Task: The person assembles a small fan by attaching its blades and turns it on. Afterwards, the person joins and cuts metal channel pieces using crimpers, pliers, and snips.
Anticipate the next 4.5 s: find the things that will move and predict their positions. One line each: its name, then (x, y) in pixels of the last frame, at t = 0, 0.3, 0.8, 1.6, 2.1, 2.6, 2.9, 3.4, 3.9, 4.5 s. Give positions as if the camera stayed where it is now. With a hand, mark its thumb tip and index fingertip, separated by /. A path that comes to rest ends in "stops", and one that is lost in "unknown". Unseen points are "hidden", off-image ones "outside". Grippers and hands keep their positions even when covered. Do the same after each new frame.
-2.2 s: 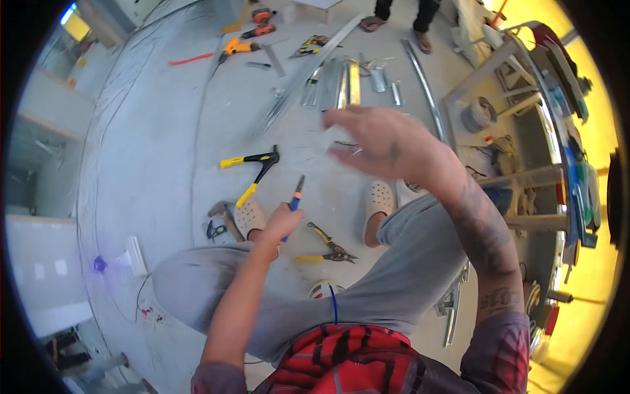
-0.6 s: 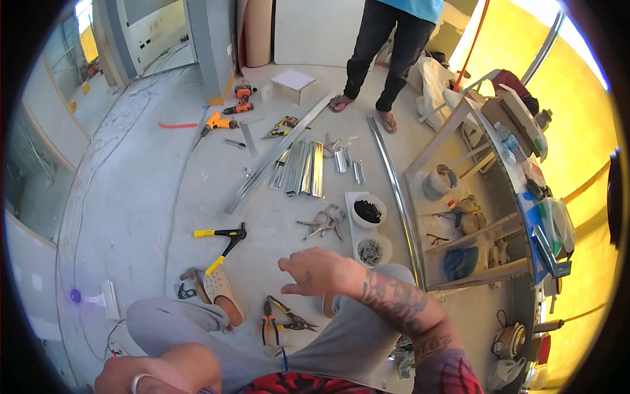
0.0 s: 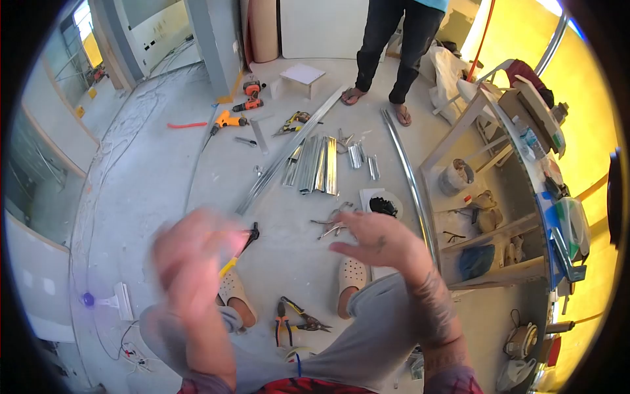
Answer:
yellow and black tin snips: (308, 321) (308, 321) (308, 321) (308, 321) (308, 321) (313, 305) (290, 273) (264, 299) (271, 260) (283, 262)
short silver metal channel: (309, 164) (309, 164) (305, 155) (354, 195) (341, 196) (340, 196) (319, 185) (305, 195) (295, 203) (277, 222)
left hand: (210, 258)/(221, 230) (300, 209)/(296, 212) (312, 186)/(300, 186) (303, 222)/(299, 198) (298, 318)/(300, 304) (303, 320)/(301, 312) (287, 291)/(295, 278) (277, 306)/(278, 302) (285, 297)/(281, 262) (284, 304)/(275, 257)
right hand: (335, 248)/(341, 219) (363, 219)/(369, 200) (337, 229)/(343, 202) (344, 203)/(327, 182) (328, 208)/(342, 178) (323, 207)/(333, 181) (310, 196)/(318, 163) (291, 205)/(304, 177) (300, 210)/(309, 187) (287, 227)/(299, 201)

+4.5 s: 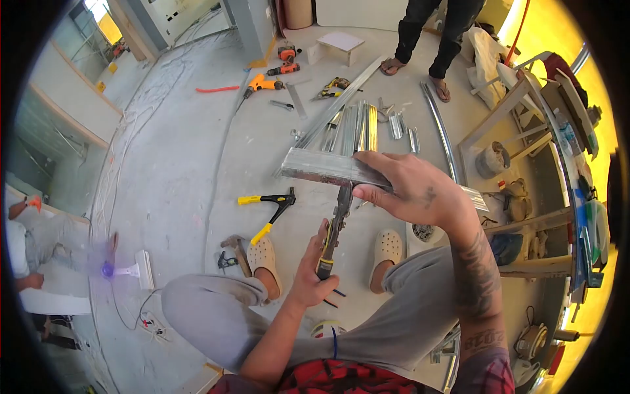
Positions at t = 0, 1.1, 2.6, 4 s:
yellow and black tin snips: (336, 229) (327, 225) (277, 133) (332, 161)
short silver metal channel: (376, 175) (361, 177) (368, 108) (328, 73)
left hand: (332, 276)/(327, 223) (322, 268)/(312, 219) (299, 168)/(317, 163) (317, 216)/(319, 151)
right hand: (360, 188)/(367, 160) (347, 192)/(364, 165) (368, 137)/(340, 130) (375, 119)/(388, 104)

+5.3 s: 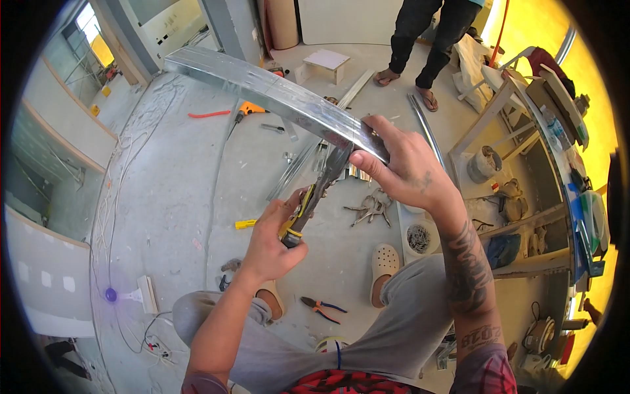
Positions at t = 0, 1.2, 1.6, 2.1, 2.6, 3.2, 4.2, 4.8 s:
yellow and black tin snips: (317, 192) (316, 189) (314, 189) (321, 205) (295, 203) (316, 230) (319, 236) (316, 239)
short silver metal channel: (300, 106) (296, 107) (295, 109) (297, 104) (364, 132) (346, 182) (328, 196) (327, 198)
left hand: (297, 241)/(300, 185) (304, 224)/(294, 223) (308, 217)/(290, 221) (304, 221)/(288, 220) (295, 233)/(291, 215) (323, 257)/(313, 227) (321, 260)/(312, 233) (320, 255)/(312, 235)
right hand: (349, 158)/(367, 135) (345, 158)/(363, 135) (344, 160)/(359, 146) (350, 176)/(358, 139) (379, 153)/(383, 110) (355, 200)/(361, 169) (345, 212)/(352, 188) (342, 217)/(352, 189)

